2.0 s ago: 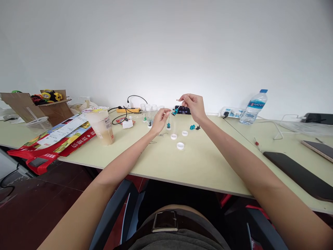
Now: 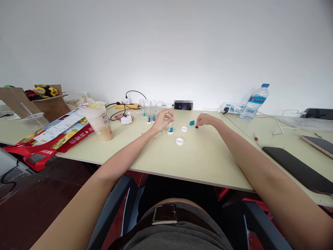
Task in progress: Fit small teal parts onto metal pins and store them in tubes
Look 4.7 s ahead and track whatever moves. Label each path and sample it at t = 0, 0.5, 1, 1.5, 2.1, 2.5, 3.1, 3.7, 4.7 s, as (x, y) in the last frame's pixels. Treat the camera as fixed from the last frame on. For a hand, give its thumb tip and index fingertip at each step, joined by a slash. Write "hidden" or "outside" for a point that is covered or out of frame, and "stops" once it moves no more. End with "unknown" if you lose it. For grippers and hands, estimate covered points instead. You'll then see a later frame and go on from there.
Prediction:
thin metal pin: hidden hidden hidden hidden (163, 132) (162, 133) (161, 115) (169, 111) hidden
left hand: (175, 119)/(173, 117) (168, 110)/(169, 109) (163, 109)/(164, 113) (163, 130)/(162, 131) (163, 133)/(162, 131) (160, 132)/(161, 133) (159, 117)/(160, 118) (162, 108)/(168, 109) (175, 119)/(173, 116)
right hand: (197, 125)/(199, 127) (193, 126)/(196, 127) (195, 127)/(195, 126) (188, 124)/(189, 124) (186, 121)/(187, 121) (186, 121)/(186, 120) (188, 120)/(188, 119) (188, 121)/(188, 120) (183, 130)/(183, 128)

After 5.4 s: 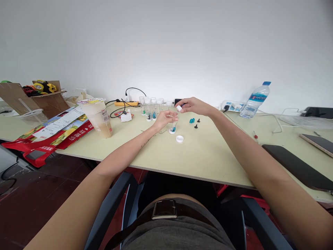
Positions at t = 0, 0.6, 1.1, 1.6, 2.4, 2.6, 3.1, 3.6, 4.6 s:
clear tube with white base: (173, 122) (174, 122) (174, 122) (174, 122) (174, 121) (162, 108) (150, 111) stops
white tube cap: (179, 108) (177, 109) (176, 110) (176, 110) (175, 109) (162, 97) (149, 100) stops
teal part on metal pin: (173, 129) (174, 130) (174, 129) (174, 129) (174, 129) (163, 116) (151, 117) (152, 118) hidden
left hand: (179, 119)/(178, 115) (179, 119)/(178, 116) (179, 119)/(178, 116) (178, 119)/(178, 116) (177, 116)/(176, 114) (167, 105)/(163, 99) (153, 106)/(148, 98) (152, 110)/(151, 101) (160, 123)/(166, 120)

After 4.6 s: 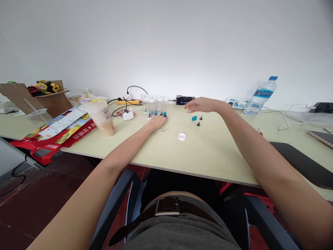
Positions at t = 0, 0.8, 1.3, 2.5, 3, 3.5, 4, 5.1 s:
small black knob: (201, 118) (199, 118) (198, 118) (193, 128) stops
clear tube with white base: hidden hidden hidden (208, 110) (207, 110) (207, 110) (205, 111) (190, 113)
clear tube with white base: hidden hidden hidden hidden hidden hidden (209, 108) (198, 112)
left hand: (162, 121)/(168, 118) (158, 121)/(160, 121) (157, 123)/(160, 123) (167, 126)/(162, 128) (167, 124)/(163, 127) (164, 124)/(162, 128) (141, 95)/(143, 97) (138, 105)/(137, 103)
right hand: (189, 112)/(185, 109) (191, 119)/(193, 120) (195, 120)/(192, 118) (203, 113)/(209, 107) (207, 106)/(206, 108) (215, 106)/(213, 103) (201, 110)/(200, 110) (197, 115)/(196, 116)

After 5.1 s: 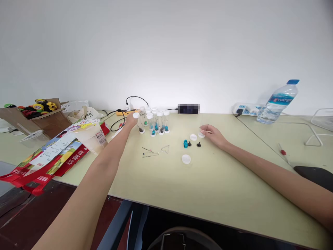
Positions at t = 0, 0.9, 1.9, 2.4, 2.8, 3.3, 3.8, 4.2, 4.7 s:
clear tube with white base: (203, 126) (204, 131) (196, 134) stops
clear tube with white base: (135, 109) (183, 126) (190, 132) stops
thin metal pin: (168, 149) (168, 149) (168, 149) (166, 148) (178, 134) (195, 141) (200, 141) (198, 142) (197, 142)
left hand: (137, 118)/(136, 116) (185, 128)/(183, 125) (175, 132)/(174, 132) (161, 149)/(162, 151) (176, 140)/(176, 140) (199, 145)/(195, 142) (172, 143)/(169, 143) (147, 149)/(149, 147) (147, 149)/(149, 148)
right hand: (202, 130)/(201, 130) (205, 139)/(204, 132) (203, 141)/(202, 142) (199, 146)/(199, 146) (200, 145)/(197, 143) (199, 145)/(197, 145) (203, 140)/(203, 142) (200, 143)/(199, 143) (198, 145)/(199, 146)

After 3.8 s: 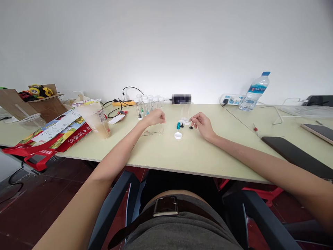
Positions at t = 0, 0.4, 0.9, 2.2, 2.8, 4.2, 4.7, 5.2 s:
thin metal pin with dark tip: (146, 134) (146, 134) (148, 131) (160, 117) (179, 116) stops
left hand: (166, 123)/(164, 123) (144, 129)/(146, 129) (144, 130)/(146, 129) (159, 119)/(161, 118) (179, 120)/(179, 120) (180, 122)/(180, 121) stops
right hand: (193, 118)/(193, 120) (190, 121)/(190, 122) (189, 122)/(190, 124) (188, 123)/(189, 125) (190, 121)/(190, 123) (193, 118)/(195, 120) stops

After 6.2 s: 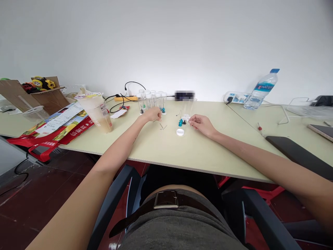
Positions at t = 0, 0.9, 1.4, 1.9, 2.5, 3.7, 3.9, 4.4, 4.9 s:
left hand: (159, 121)/(159, 121) (158, 120)/(156, 121) (157, 121)/(157, 122) (159, 117)/(161, 118) (163, 122)/(164, 122) (185, 129)/(183, 125) (186, 125)/(184, 124) (182, 121)/(184, 119) (181, 116)/(183, 119)
right hand: (189, 122)/(190, 122) (199, 118)/(198, 118) (192, 124)/(190, 124) (197, 119)/(196, 117) (197, 121)/(195, 120) (191, 126)/(191, 126) (192, 124)/(192, 125) (193, 121)/(188, 121) (192, 122)/(188, 122)

